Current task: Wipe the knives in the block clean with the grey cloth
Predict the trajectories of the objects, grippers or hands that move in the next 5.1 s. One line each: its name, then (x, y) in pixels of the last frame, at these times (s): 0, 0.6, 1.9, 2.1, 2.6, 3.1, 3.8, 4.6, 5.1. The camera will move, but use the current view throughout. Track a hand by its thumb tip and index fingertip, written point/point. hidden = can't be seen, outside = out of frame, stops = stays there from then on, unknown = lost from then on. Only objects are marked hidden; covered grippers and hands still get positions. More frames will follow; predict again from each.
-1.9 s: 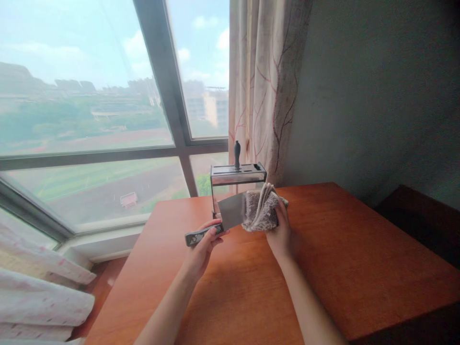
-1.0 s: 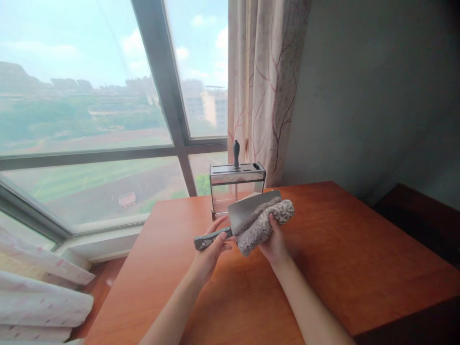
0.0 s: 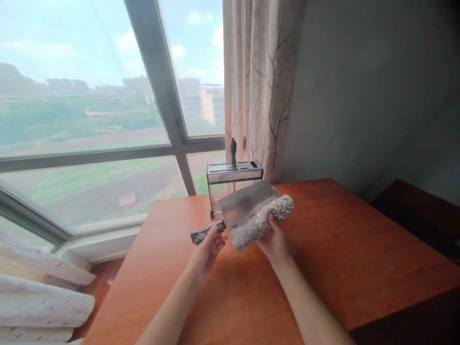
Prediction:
steel cleaver with dark handle: (234, 209) (246, 211) (251, 209) (251, 208) (248, 212) (221, 212) (222, 214) (235, 213) (227, 215)
grey patterned cloth: (260, 221) (270, 218) (261, 224) (261, 223) (279, 215) (264, 221) (260, 226) (274, 218) (268, 226)
left hand: (217, 228)/(221, 230) (227, 232)/(233, 229) (226, 232)/(229, 236) (227, 231)/(231, 236) (217, 227)/(222, 231) (186, 219)/(197, 222) (191, 219)/(198, 223) (206, 224)/(214, 225) (199, 223)/(208, 224)
right hand: (269, 214)/(262, 208) (276, 208)/(268, 203) (269, 215)/(261, 209) (268, 214)/(261, 208) (288, 205)/(282, 199) (263, 213)/(265, 204) (259, 214)/(258, 210) (287, 203)/(273, 198) (280, 204)/(264, 204)

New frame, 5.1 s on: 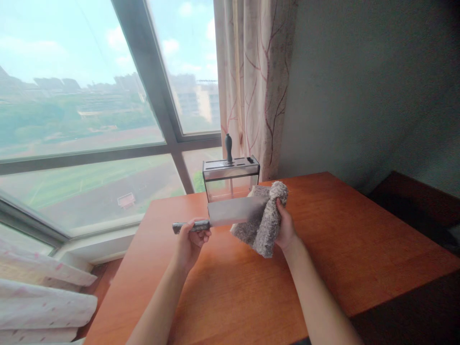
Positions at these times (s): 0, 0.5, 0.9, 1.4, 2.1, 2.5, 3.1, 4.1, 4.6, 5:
steel cleaver with dark handle: (224, 212) (218, 210) (224, 201) (246, 206) (258, 208) (255, 207) (254, 211) (199, 203) (203, 201) (215, 202)
grey patterned cloth: (265, 221) (264, 228) (264, 215) (250, 224) (270, 216) (262, 220) (269, 218) (218, 217) (218, 224) (225, 234)
left hand: (196, 222)/(205, 222) (191, 221)/(199, 221) (199, 219)/(208, 222) (227, 233)/(232, 225) (243, 241)/(245, 229) (241, 239)/(243, 228) (259, 254)/(257, 236) (209, 221)/(201, 211) (208, 219)/(205, 212) (213, 217)/(216, 214)
right hand: (276, 199)/(260, 199) (268, 206)/(257, 208) (284, 203)/(263, 196) (260, 209)/(243, 208) (284, 203)/(269, 196) (271, 204)/(259, 200) (280, 202)/(265, 198) (255, 207)/(252, 208) (243, 220)/(243, 224) (239, 228)/(238, 230)

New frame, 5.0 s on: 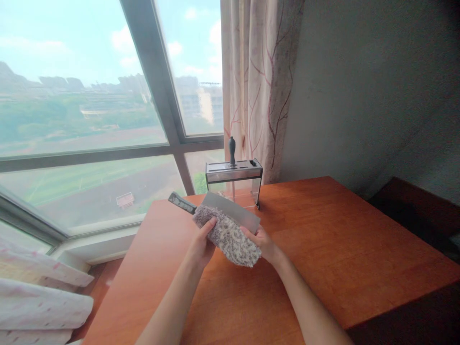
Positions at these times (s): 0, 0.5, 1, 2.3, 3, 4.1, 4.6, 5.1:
steel cleaver with dark handle: (218, 204) (223, 204) (223, 206) (216, 209) (216, 216) (235, 215) (228, 224) (231, 219)
grey patterned cloth: (227, 237) (228, 240) (220, 234) (209, 231) (198, 226) (194, 222) stops
left hand: (215, 219)/(218, 216) (219, 224)/(230, 223) (213, 218)/(219, 214) (199, 217)/(207, 211) (190, 213)/(196, 208) (184, 219)/(192, 210) (191, 216)/(193, 210) (188, 218)/(192, 208)
right hand: (241, 230)/(240, 233) (239, 229)/(233, 225) (235, 236)/(232, 243) (234, 236)/(234, 248) (228, 242)/(228, 250) (266, 216)/(268, 228) (256, 230)/(257, 244) (259, 221)/(262, 232)

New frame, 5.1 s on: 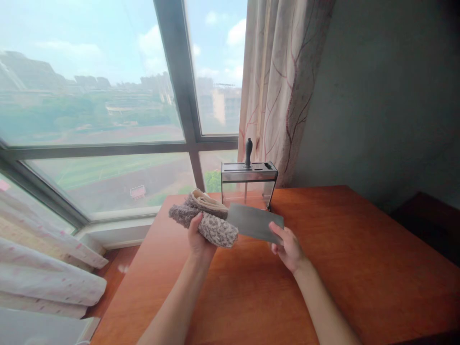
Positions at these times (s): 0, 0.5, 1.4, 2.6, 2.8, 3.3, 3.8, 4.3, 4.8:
steel cleaver with dark handle: (242, 219) (240, 218) (241, 226) (239, 220) (241, 224) (239, 232) (244, 238) (235, 221) (238, 220)
grey patterned cloth: (205, 220) (201, 220) (206, 218) (213, 219) (214, 220) (208, 219) (214, 221) (204, 218) (192, 213)
left hand: (202, 214)/(206, 204) (198, 211)/(202, 202) (207, 210)/(203, 206) (215, 213)/(213, 206) (214, 211)/(213, 207) (201, 206)/(205, 203) (213, 209)/(215, 206) (202, 209)/(204, 206) (183, 206)/(188, 199)
right hand: (271, 224)/(273, 236) (271, 225)/(271, 241) (260, 239)/(259, 249) (256, 239)/(251, 242) (256, 239)/(253, 247) (256, 245)/(246, 236) (255, 247)/(244, 238) (259, 234)/(252, 244) (269, 225)/(264, 230)

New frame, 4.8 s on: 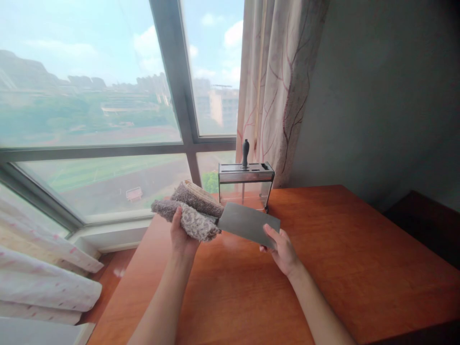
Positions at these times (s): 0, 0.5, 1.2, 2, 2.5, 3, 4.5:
steel cleaver with dark handle: (236, 220) (236, 220) (234, 228) (244, 218) (246, 224) (249, 220) (251, 227)
grey patterned cloth: (190, 214) (195, 218) (193, 218) (201, 224) (202, 232) (204, 225) hidden
left hand: (181, 207)/(186, 200) (195, 212)/(198, 204) (195, 211)/(194, 209) (184, 212)/(198, 203) (188, 217)/(201, 209) (195, 205)/(204, 199) unknown
right hand: (266, 225)/(261, 230) (265, 226)/(262, 229) (255, 240)/(254, 248) (276, 220)/(273, 223) (274, 222)/(274, 225) (281, 219)/(279, 222) (280, 220)/(279, 224)

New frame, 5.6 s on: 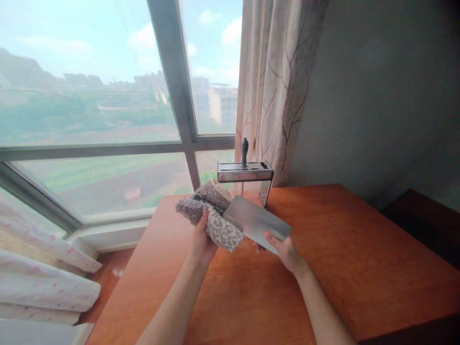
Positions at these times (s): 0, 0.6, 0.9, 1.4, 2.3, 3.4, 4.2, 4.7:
right hand: (266, 233)/(261, 239) (262, 236)/(260, 236) (264, 234)/(262, 233) (271, 227)/(265, 226) (263, 234)/(260, 242) (267, 231)/(258, 235) (272, 226)/(266, 229) (272, 226)/(266, 222)

